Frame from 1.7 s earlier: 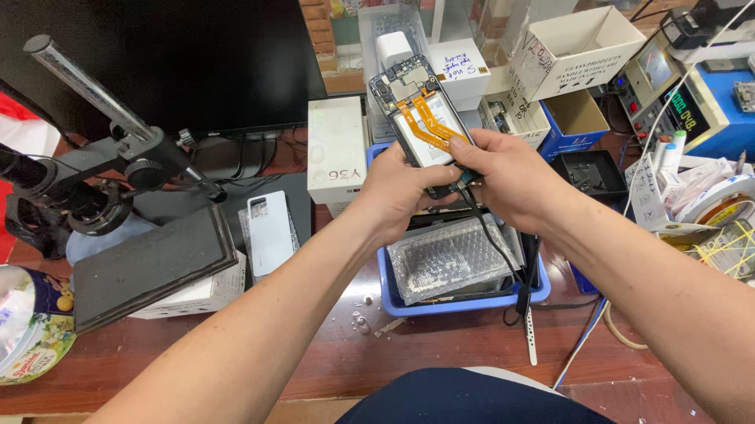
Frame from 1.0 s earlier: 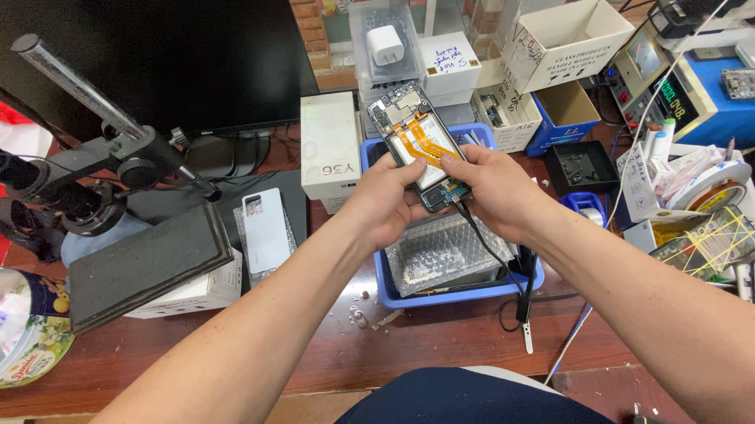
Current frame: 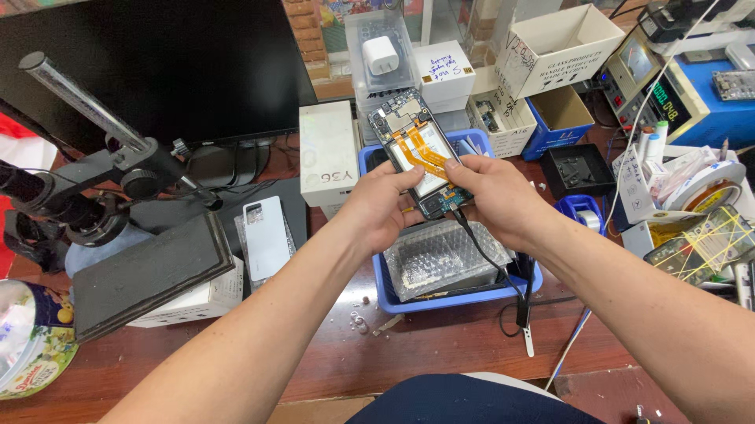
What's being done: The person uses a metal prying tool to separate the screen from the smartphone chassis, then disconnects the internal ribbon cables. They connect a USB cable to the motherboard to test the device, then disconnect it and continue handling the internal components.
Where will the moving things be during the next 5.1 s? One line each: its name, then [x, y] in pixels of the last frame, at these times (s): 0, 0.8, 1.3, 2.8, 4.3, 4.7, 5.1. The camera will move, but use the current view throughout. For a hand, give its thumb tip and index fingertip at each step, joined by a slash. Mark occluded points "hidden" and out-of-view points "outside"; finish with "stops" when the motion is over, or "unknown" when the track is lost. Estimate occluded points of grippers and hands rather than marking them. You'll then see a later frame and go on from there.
opened smartphone with orange ribbon cables: [420, 154] [415, 171] [410, 175] [426, 184] [409, 175] [420, 175] [424, 173]
left hand: [420, 169]/[425, 162] [401, 147]/[406, 146] [398, 150]/[406, 149] [406, 166]/[418, 159] [386, 155]/[394, 154] [445, 204]/[445, 191] [450, 202]/[439, 185]
right hand: [449, 162]/[434, 173] [444, 179]/[433, 188] [440, 184]/[430, 192] [427, 153]/[427, 149] [453, 185]/[437, 180] [462, 198]/[445, 183] [463, 190]/[451, 183]

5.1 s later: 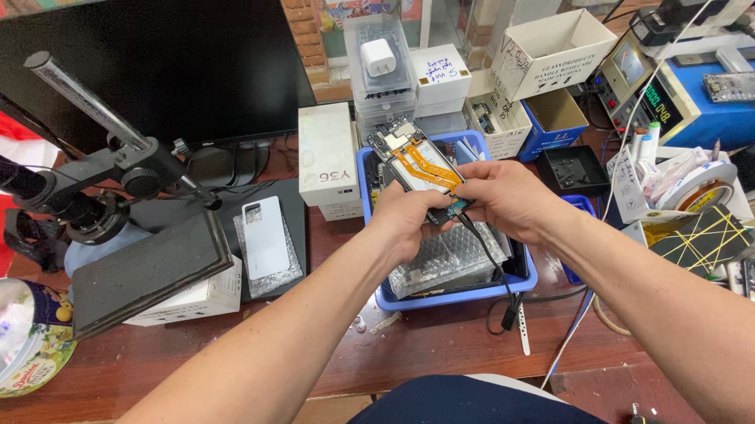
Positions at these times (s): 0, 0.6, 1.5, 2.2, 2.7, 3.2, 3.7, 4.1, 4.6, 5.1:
opened smartphone with orange ribbon cables: [420, 171] [419, 165] [425, 160] [433, 166] [433, 162] [432, 160] [435, 160] [437, 160] [417, 159] [440, 170]
black USB cable: [504, 280] [500, 278] [513, 280] [526, 279] [524, 275] [524, 273] [524, 274] [528, 277] [540, 271] [522, 287]
left hand: [446, 199]/[435, 182] [447, 193]/[433, 180] [394, 146]/[406, 155] [395, 148]/[408, 146] [397, 143]/[403, 140] [395, 141]/[401, 139] [399, 139]/[402, 138] [402, 138]/[407, 137] [428, 155]/[435, 156] [427, 155]/[433, 149]
right hand: [458, 187]/[447, 181] [463, 183]/[446, 179] [453, 175]/[433, 167] [474, 156]/[439, 173] [473, 150]/[437, 169] [473, 148]/[437, 167] [476, 148]/[439, 165] [479, 149]/[443, 166] [447, 181]/[447, 146] [451, 159]/[443, 151]

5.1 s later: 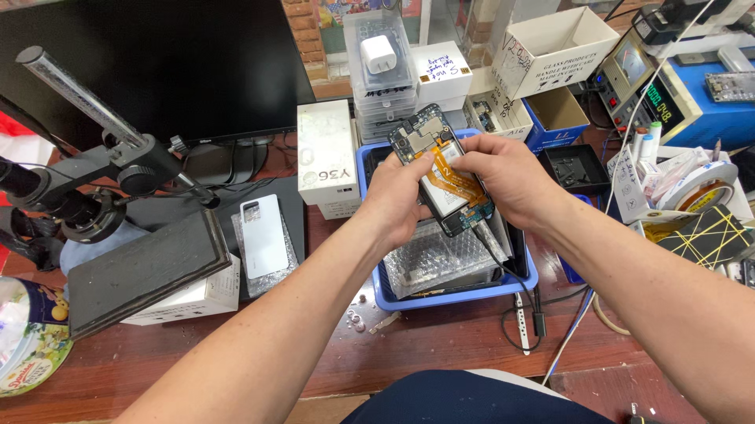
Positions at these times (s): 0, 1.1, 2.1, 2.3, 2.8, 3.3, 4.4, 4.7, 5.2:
opened smartphone with orange ribbon cables: [441, 170] [441, 183] [423, 168] [422, 166] [422, 168] [421, 169] [435, 171] [457, 152] [459, 161]
black USB cable: [524, 289] [505, 295] [515, 281] [516, 279] [514, 282] [514, 283] [529, 288] [528, 285] [536, 290]
left hand: [429, 154]/[435, 149] [430, 158]/[437, 162] [413, 164]/[416, 152] [413, 164]/[416, 151] [412, 165]/[415, 152] [413, 162]/[416, 150] [416, 144]/[425, 144] [414, 136]/[418, 136] [431, 144]/[435, 134]
right hand: [453, 159]/[445, 151] [451, 155]/[444, 159] [460, 187]/[443, 180] [458, 189]/[442, 178] [470, 186]/[445, 181] [462, 191]/[445, 181] [460, 187]/[455, 163] [476, 175]/[454, 182] [496, 155]/[451, 182]

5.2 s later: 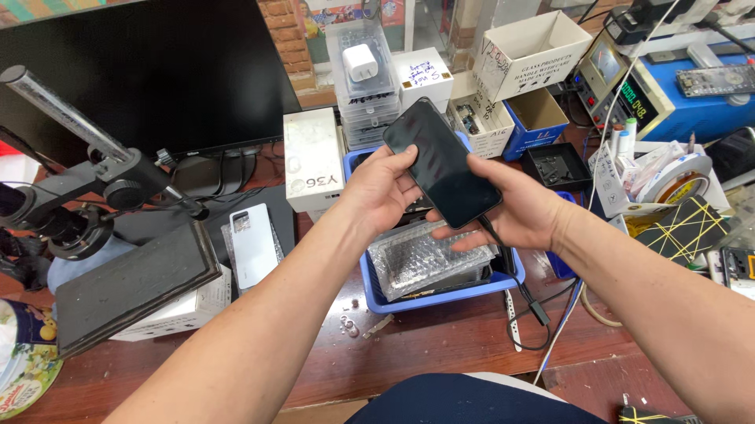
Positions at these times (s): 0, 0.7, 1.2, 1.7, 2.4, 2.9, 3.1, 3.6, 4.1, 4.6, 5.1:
opened smartphone with orange ribbon cables: [441, 163] [454, 158] [455, 149] [447, 153] [447, 157] [441, 144] [418, 154] [429, 157] [486, 155] [681, 259] outside
black USB cable: [521, 285] [534, 272] [535, 266] [534, 265] [529, 274] [545, 298] [535, 288] [546, 264] [584, 304] stops
left hand: [414, 147]/[417, 138] [435, 147]/[434, 135] [434, 142]/[430, 123] [428, 142]/[430, 124] [374, 114]/[432, 126] [435, 134]/[450, 156] [431, 157]/[436, 152] [442, 157]/[450, 153] [502, 161]/[506, 152] [670, 257]/[685, 247] outside
right hand: [475, 155]/[434, 183] [477, 177]/[461, 178] [474, 174]/[462, 172] [468, 175]/[455, 171] [470, 180]/[460, 175] [461, 180]/[464, 156] [457, 196]/[473, 162] [493, 198]/[496, 187] [561, 187]/[597, 146] [712, 279]/[693, 269] outside

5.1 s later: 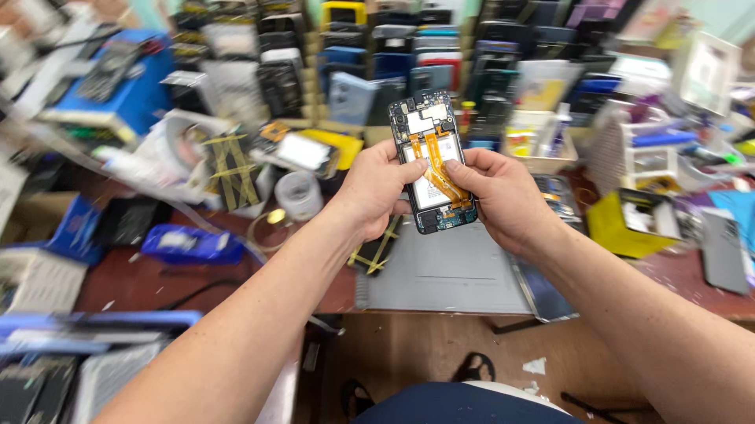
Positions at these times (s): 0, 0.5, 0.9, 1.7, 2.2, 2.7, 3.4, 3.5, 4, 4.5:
opened smartphone with orange ribbon cables: [432, 161] [643, 167] outside outside outside outside outside outside outside outside
left hand: [425, 161]/[430, 152] [642, 152]/[644, 150] outside outside outside outside outside outside outside outside
right hand: [454, 162]/[443, 164] [672, 164]/[652, 164] outside outside outside outside outside outside outside outside

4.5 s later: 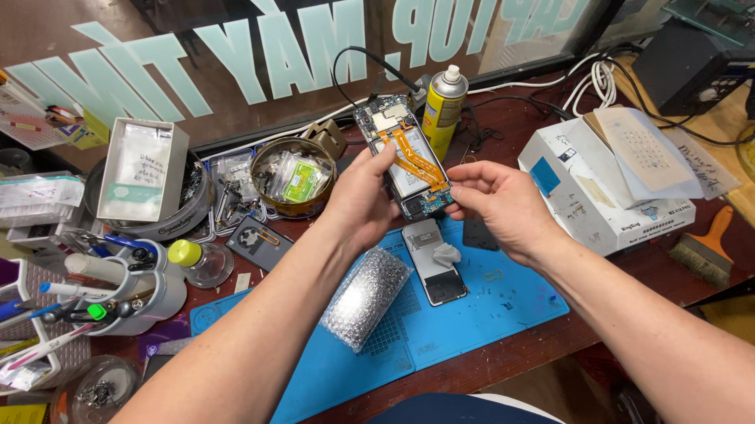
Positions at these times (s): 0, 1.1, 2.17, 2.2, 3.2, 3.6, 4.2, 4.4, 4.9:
opened smartphone with orange ribbon cables: [403, 158] [504, 145] [487, 155] [486, 155] [480, 168] [479, 170] [505, 171] stops
left hand: [389, 142]/[406, 136] [475, 133]/[505, 123] [463, 141]/[489, 135] [463, 141]/[489, 135] [452, 155]/[482, 147] [450, 158]/[478, 149] [502, 157]/[508, 154] stops
right hand: [454, 188]/[447, 175] [552, 165]/[538, 147] [525, 185]/[511, 157] [525, 185]/[511, 158] [523, 198]/[503, 173] [521, 198]/[502, 176] [534, 114]/[516, 96] [536, 113]/[519, 98] [533, 120]/[517, 107]

